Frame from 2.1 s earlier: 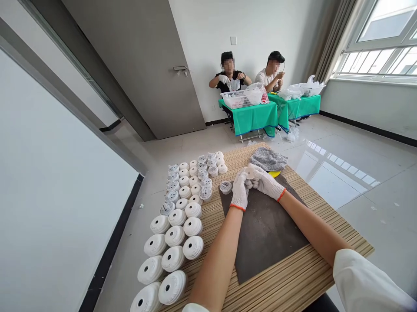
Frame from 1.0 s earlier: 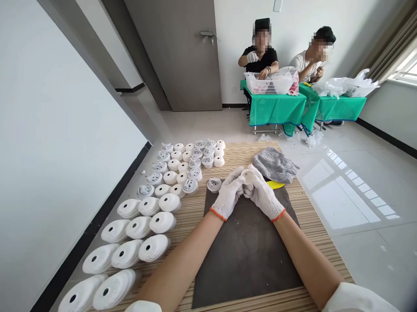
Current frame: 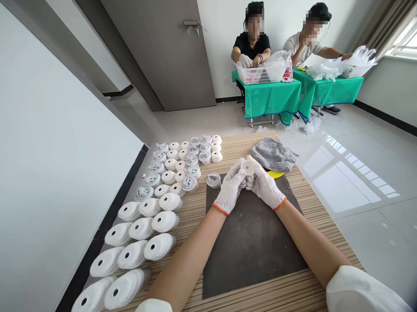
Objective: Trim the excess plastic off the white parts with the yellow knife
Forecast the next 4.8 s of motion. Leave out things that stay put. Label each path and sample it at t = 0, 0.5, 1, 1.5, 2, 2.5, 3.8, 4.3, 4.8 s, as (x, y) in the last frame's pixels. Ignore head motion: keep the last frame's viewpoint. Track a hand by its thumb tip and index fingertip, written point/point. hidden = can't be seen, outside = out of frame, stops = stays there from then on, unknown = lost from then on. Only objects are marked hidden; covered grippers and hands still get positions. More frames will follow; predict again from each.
left hand: (248, 169)/(246, 160) (246, 167)/(248, 163) (248, 169)/(248, 164) (248, 170)/(247, 164) (246, 170)/(245, 165) (246, 169)/(240, 177) (246, 171)/(242, 163) stops

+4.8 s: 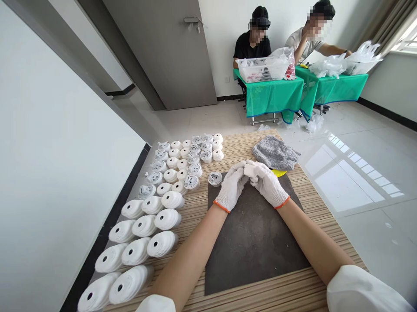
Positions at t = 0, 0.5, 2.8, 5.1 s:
small white round plastic part: (250, 171) (246, 171) (243, 175) (240, 176)
yellow and black utility knife: (278, 173) (278, 173) (278, 173) (257, 179)
right hand: (251, 165)/(247, 162) (246, 171)/(243, 166) (250, 167)/(246, 164) (260, 180)/(258, 179)

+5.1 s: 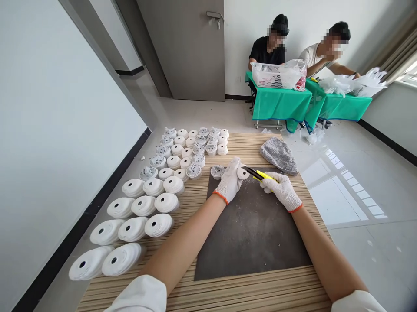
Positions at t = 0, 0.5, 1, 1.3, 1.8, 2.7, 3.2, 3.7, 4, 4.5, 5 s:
small white round plastic part: (242, 172) (240, 172) (246, 164) (247, 163) (248, 165) (249, 168) (246, 163) stops
yellow and black utility knife: (261, 176) (261, 176) (264, 170) (263, 171) (267, 169) (265, 170) stops
left hand: (239, 155)/(237, 166) (237, 154)/(237, 162) (243, 159)/(241, 159) (246, 165)/(242, 156) (247, 163)/(246, 161) (255, 166)/(250, 169) (247, 161)/(248, 162) (247, 160)/(245, 165) (249, 164)/(246, 163) (246, 160)/(245, 160) (249, 163)/(248, 164)
right hand: (261, 179)/(258, 178) (264, 177)/(262, 182) (265, 174)/(264, 173) (267, 174)/(266, 170) (265, 177)/(265, 174) (264, 178)/(264, 172) stops

